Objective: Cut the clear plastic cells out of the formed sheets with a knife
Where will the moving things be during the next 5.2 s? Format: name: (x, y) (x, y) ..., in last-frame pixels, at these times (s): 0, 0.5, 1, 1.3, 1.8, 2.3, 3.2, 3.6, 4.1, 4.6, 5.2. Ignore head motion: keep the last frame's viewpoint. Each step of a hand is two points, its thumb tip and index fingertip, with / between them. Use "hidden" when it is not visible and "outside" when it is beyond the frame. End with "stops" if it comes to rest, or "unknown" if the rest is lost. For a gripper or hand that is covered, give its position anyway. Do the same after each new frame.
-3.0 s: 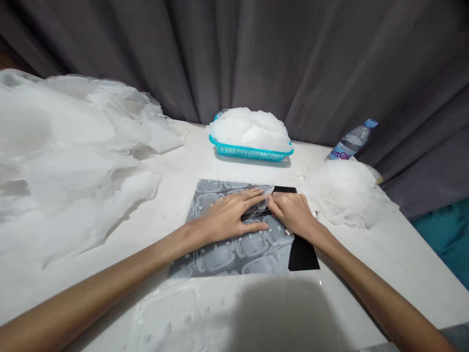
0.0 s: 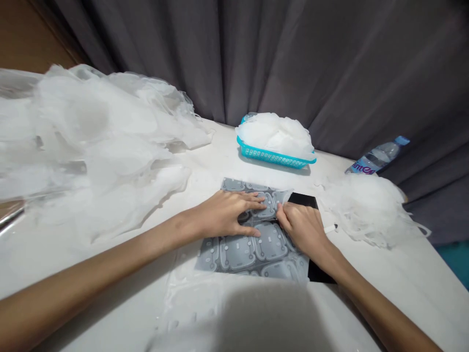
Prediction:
clear formed plastic sheet: (249, 244) (249, 246) (248, 247) (247, 246) (245, 248) (245, 247) (244, 251) (236, 255) (225, 255) (215, 261) (204, 266)
pink-handled snips: hidden hidden hidden hidden hidden hidden hidden hidden (216, 228) (206, 231) (193, 235)
left hand: (262, 237)/(269, 206) (261, 236)/(267, 205) (260, 239)/(266, 205) (248, 238)/(253, 200) (245, 241)/(250, 207) (244, 242)/(250, 208) (244, 241)/(248, 206) (238, 239)/(245, 189) (216, 251)/(230, 204) (216, 253)/(229, 201) (200, 259)/(217, 205)
right hand: (279, 206)/(284, 223) (264, 205)/(268, 218) (262, 206)/(264, 219) (259, 207)/(266, 223) (265, 206)/(272, 220) (265, 206)/(272, 221) (245, 210)/(247, 219) (232, 211)/(238, 223) (227, 213)/(232, 226) unknown

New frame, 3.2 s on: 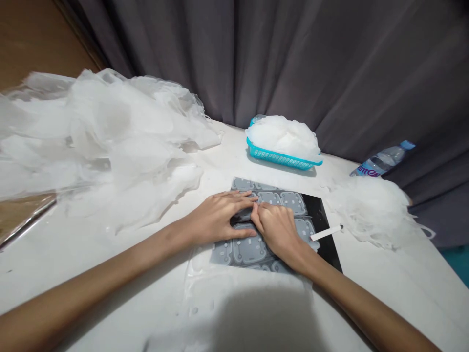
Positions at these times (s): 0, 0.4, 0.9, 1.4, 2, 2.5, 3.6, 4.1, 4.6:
clear formed plastic sheet: (254, 245) (249, 248) (238, 248) (229, 253) (218, 257) (248, 218) (248, 225) (241, 246) (243, 242)
pink-handled snips: hidden hidden (227, 223) (217, 226) (205, 229) (197, 231) hidden (235, 172) (224, 156)
left hand: (255, 236)/(258, 203) (250, 234)/(256, 186) (230, 243)/(241, 201) (230, 246)/(240, 197) (215, 250)/(229, 201) (203, 251)/(217, 202) (202, 249)/(217, 202) (198, 256)/(213, 202) (221, 282)/(216, 251)
right hand: (255, 207)/(256, 216) (243, 208)/(248, 219) (239, 209)/(243, 222) unknown

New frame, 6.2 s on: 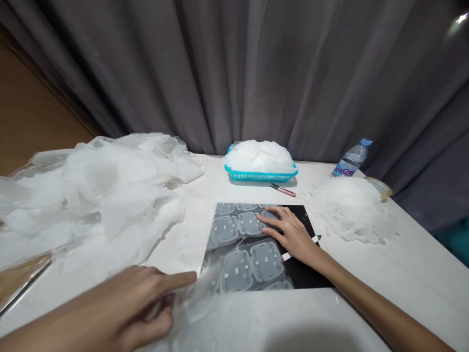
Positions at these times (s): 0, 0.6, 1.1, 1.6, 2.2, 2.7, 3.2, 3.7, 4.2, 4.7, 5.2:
clear formed plastic sheet: (245, 227) (242, 220) (250, 229) (256, 236) (247, 239) (239, 246) (238, 242) (241, 247) (245, 246) (242, 246) (249, 246)
large clear plastic sheet section: hidden hidden (135, 260) (143, 265) (150, 268) (155, 260) (150, 283) (153, 269) (144, 288) (146, 292) (139, 295)
right hand: (265, 229)/(257, 217) (267, 232)/(261, 217) (264, 252)/(272, 242) (197, 237)/(205, 228) (188, 222)/(193, 227) (189, 227)/(195, 238) (192, 213)/(192, 225) (181, 227)/(173, 231) (185, 232)/(187, 236) (192, 245)/(202, 243) (198, 248)/(202, 253)

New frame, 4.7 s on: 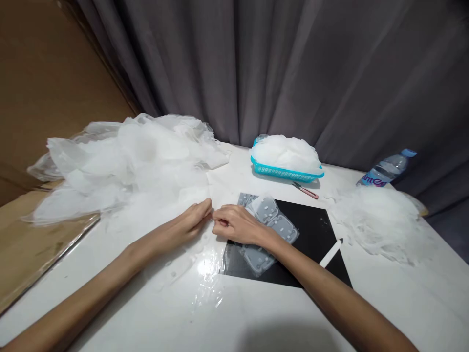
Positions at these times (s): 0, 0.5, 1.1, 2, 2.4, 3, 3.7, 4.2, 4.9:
clear formed plastic sheet: (262, 235) (271, 236) (268, 233) (271, 253) (271, 253) (271, 251) (283, 244) stops
large clear plastic sheet section: (176, 259) (171, 260) (169, 240) (151, 203) (141, 170) hidden hidden hidden hidden
white craft knife: (331, 254) (331, 254) (331, 254) (329, 257) (322, 255) (323, 267) (339, 215) (344, 225) (333, 219)
left hand: (210, 219)/(202, 222) (212, 211)/(198, 216) (184, 184)/(170, 187) (158, 143)/(147, 148) (160, 110)/(140, 100) (271, 241)/(257, 214) (301, 242)/(300, 211) (300, 229)/(300, 206) (300, 229)/(299, 211)
right hand: (217, 225)/(227, 224) (225, 229)/(228, 234) (275, 271)/(277, 246) (320, 257)/(319, 247) (324, 252)/(332, 263) (309, 269)/(318, 274) (336, 222)/(323, 200) (323, 204)/(316, 214) (310, 218)/(307, 219)

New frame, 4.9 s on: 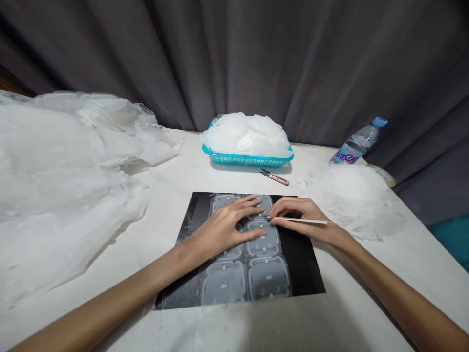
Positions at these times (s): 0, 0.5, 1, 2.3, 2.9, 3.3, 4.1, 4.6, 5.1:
white craft knife: (299, 220) (297, 224) (296, 232) (322, 178) (314, 202) (288, 227) (286, 224) (277, 231) (275, 243)
single clear plastic cell: hidden hidden hidden (285, 163) (253, 210) (252, 213) (245, 213) (244, 217) (230, 196)
left hand: (265, 235)/(265, 210) (266, 235)/(266, 210) (265, 235)/(266, 210) (265, 234)/(256, 183) (258, 207)/(259, 200) (257, 206)/(255, 193) (256, 204)/(243, 205) (258, 208)/(253, 213) (236, 184)/(234, 191)
right hand: (273, 222)/(271, 223) (272, 225)/(269, 226) (272, 229)/(265, 228) (300, 168)/(294, 173) (294, 176)/(278, 185) (265, 211)/(262, 206) (263, 207)/(259, 202) (261, 211)/(256, 211) (270, 209)/(267, 217)

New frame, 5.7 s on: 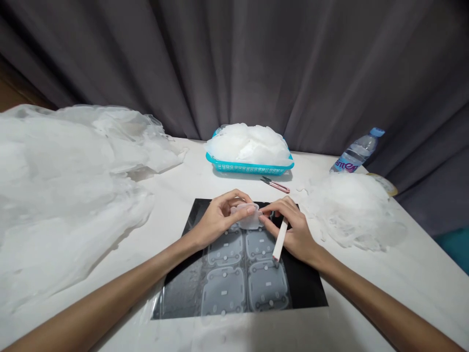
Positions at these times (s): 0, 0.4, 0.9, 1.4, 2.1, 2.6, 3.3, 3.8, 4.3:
white craft knife: (281, 240) (284, 248) (301, 196) (258, 157) (257, 232) (253, 238) (256, 231) (256, 234) (261, 241)
single clear plastic cell: (249, 216) (260, 217) (278, 175) (251, 138) hidden hidden hidden hidden hidden
left hand: (256, 208)/(253, 208) (258, 216)/(259, 213) (243, 229)/(242, 210) (225, 239)/(227, 214) (227, 243)/(231, 214) (228, 244)/(230, 217) (228, 247)/(235, 216) stops
right hand: (263, 216)/(261, 214) (271, 217)/(268, 215) (291, 169)/(291, 171) (254, 135)/(253, 140) (228, 236)/(229, 237) (229, 239)/(226, 240) (230, 235)/(231, 236) (230, 237)/(230, 236) (234, 236)/(234, 238)

